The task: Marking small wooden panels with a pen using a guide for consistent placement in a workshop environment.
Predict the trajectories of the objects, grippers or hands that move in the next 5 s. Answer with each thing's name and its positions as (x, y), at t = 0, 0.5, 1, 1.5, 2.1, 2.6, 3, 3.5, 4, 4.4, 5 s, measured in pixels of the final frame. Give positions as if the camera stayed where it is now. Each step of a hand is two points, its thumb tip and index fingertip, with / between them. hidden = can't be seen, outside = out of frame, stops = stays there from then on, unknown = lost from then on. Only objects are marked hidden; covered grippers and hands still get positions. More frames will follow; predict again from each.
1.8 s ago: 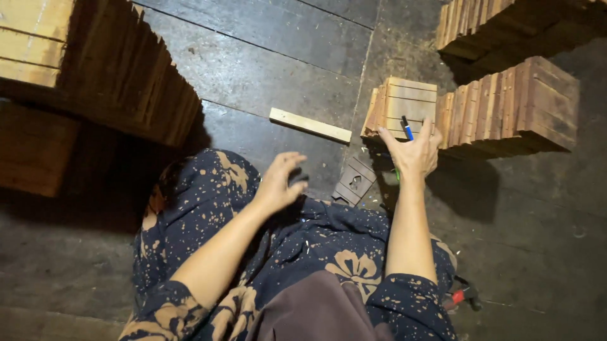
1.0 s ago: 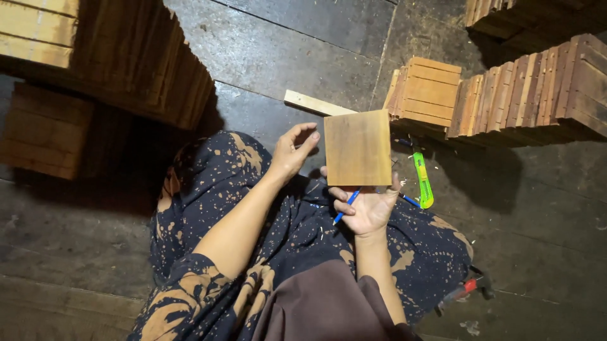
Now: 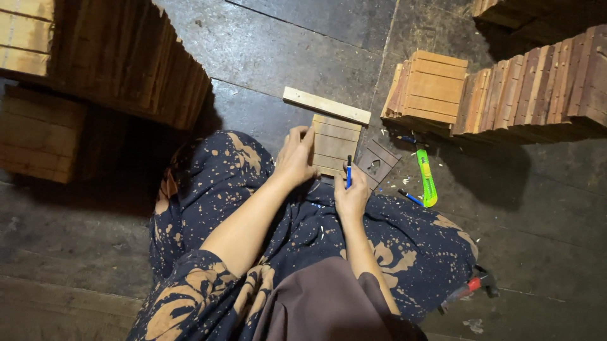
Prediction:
dark brown template with cutout: (376, 164) (377, 162) (377, 163) (348, 153) (337, 145) stops
blue pen with black end: (349, 173) (382, 162) (382, 164) (361, 157) (355, 164) (360, 166) (376, 166) (370, 163) (370, 154) (369, 152) (373, 156)
left hand: (320, 176)/(312, 128) (318, 173)/(318, 129) (318, 176)/(318, 129) (312, 156)/(316, 126) (325, 167)/(324, 130) (326, 164)/(325, 131) (335, 156)/(338, 150) (333, 158)/(333, 147) (330, 161)/(334, 131) stops
right hand: (337, 177)/(346, 164) (348, 166)/(384, 160) (354, 172)/(388, 159) (335, 171)/(365, 147) (331, 171)/(356, 157) (347, 165)/(360, 155) (402, 159)/(381, 151) (370, 157)/(371, 154) (362, 145)/(369, 140) (359, 145)/(363, 139) (364, 148)/(369, 142)

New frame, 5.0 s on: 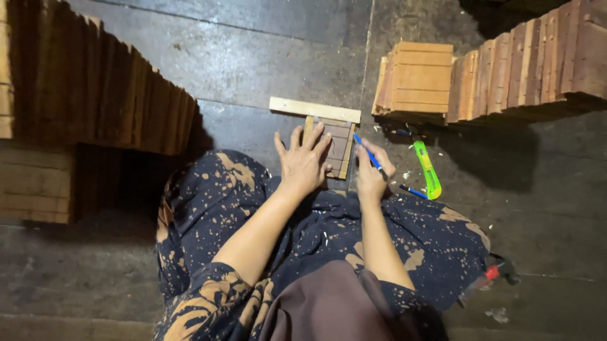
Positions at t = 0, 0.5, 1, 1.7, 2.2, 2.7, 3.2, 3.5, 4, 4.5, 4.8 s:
blue pen with black end: (370, 155) (359, 193) (335, 195) hidden hidden hidden hidden (326, 203) (363, 148) (338, 124) (336, 118)
left hand: (327, 167)/(328, 138) (326, 165)/(328, 136) (321, 133)/(322, 133) (324, 115)/(331, 74) (324, 133)/(331, 69) (327, 112)/(331, 68) (328, 130)/(333, 64) (319, 127)/(330, 86) (314, 158)/(317, 132) (308, 152)/(319, 133) (309, 154)/(318, 133)
right hand: (359, 149)/(363, 142) (342, 187)/(345, 185) (329, 188)/(324, 181) (317, 147)/(317, 135) (308, 197)/(309, 192) (318, 150)/(318, 141) (311, 176)/(310, 173) (320, 200)/(316, 195) (347, 144)/(352, 137) (326, 122)/(328, 117) (327, 122)/(327, 116)

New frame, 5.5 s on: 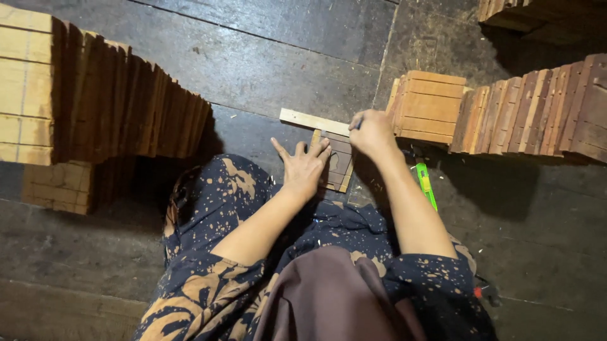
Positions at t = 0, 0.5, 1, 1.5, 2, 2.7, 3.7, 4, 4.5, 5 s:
square grooved wooden panel: (329, 161) (334, 160) (334, 162) (335, 161) (334, 163) (336, 162) (336, 163) (339, 165) stops
blue pen with black end: (358, 124) (368, 184) (348, 183) (347, 181) (352, 180) (355, 169) (343, 166) (344, 162) (344, 168) (344, 170)
left hand: (319, 180)/(328, 149) (320, 176)/(329, 146) (321, 179)/(330, 147) (320, 180)/(330, 149) (320, 181)/(330, 151) (320, 181)/(331, 150) (324, 169)/(333, 151) (326, 167)/(336, 154) stops
right hand: (357, 131)/(351, 129) (360, 174)/(362, 170) (341, 175)/(340, 173) (339, 174)/(337, 172) (343, 174)/(340, 173) (345, 173)/(342, 169) (330, 170)/(331, 170) (331, 168)/(331, 168) (329, 171)/(326, 175) (326, 175)/(326, 177)

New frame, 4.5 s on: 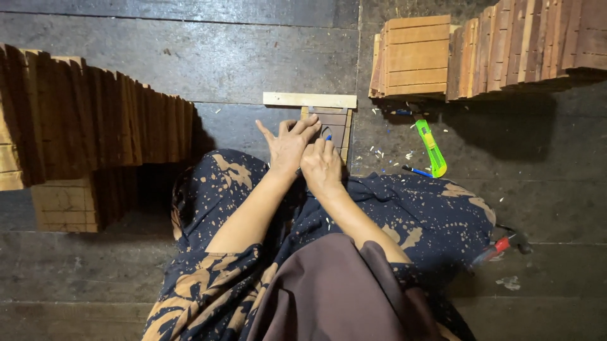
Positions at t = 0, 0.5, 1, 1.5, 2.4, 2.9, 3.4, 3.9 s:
blue pen with black end: (328, 138) (329, 140) (330, 126) (331, 112) (346, 175) (328, 181) (328, 184) (342, 183)
left hand: (310, 140)/(319, 128) (312, 140)/(321, 128) (313, 145)/(319, 129) (308, 156)/(314, 125) stops
right hand: (313, 145)/(312, 149) (312, 149)/(313, 152) (314, 144)/(317, 142) (326, 129)/(323, 127) (334, 169)/(334, 166) (317, 171)/(315, 171) (320, 174)/(316, 173) (339, 174)/(336, 172)

